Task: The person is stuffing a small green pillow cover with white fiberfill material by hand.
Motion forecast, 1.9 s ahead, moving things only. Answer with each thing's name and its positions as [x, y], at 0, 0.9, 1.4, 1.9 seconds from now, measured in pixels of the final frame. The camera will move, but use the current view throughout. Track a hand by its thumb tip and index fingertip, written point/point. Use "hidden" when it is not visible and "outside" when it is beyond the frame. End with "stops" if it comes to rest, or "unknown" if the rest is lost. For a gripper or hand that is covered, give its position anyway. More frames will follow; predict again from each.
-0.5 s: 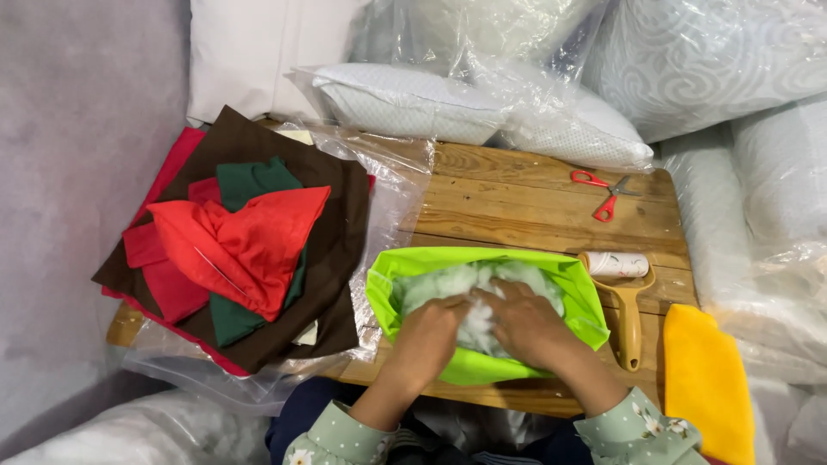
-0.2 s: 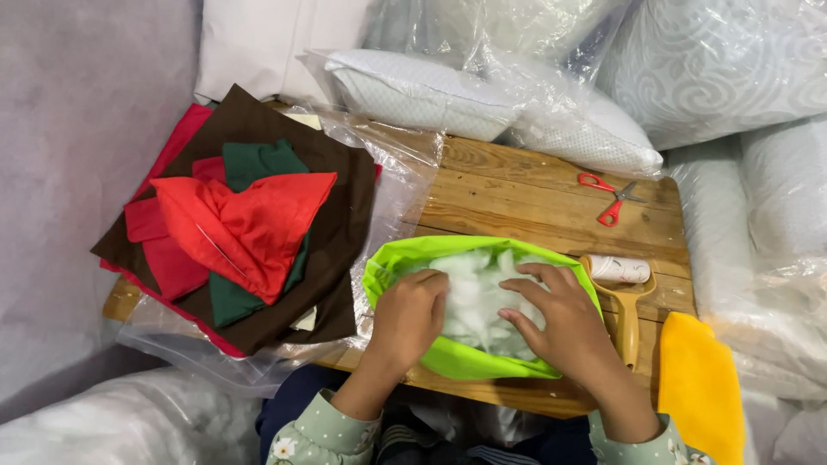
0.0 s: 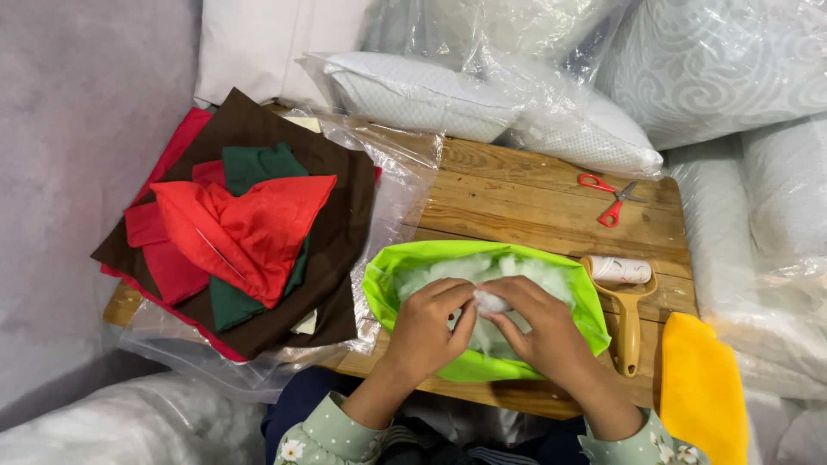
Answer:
left hand: [468, 301]/[477, 299] [470, 322]/[474, 281] [461, 328]/[474, 312] [457, 303]/[466, 283]
right hand: [492, 311]/[482, 289] [484, 324]/[476, 304] [532, 301]/[525, 289] [514, 296]/[510, 278]

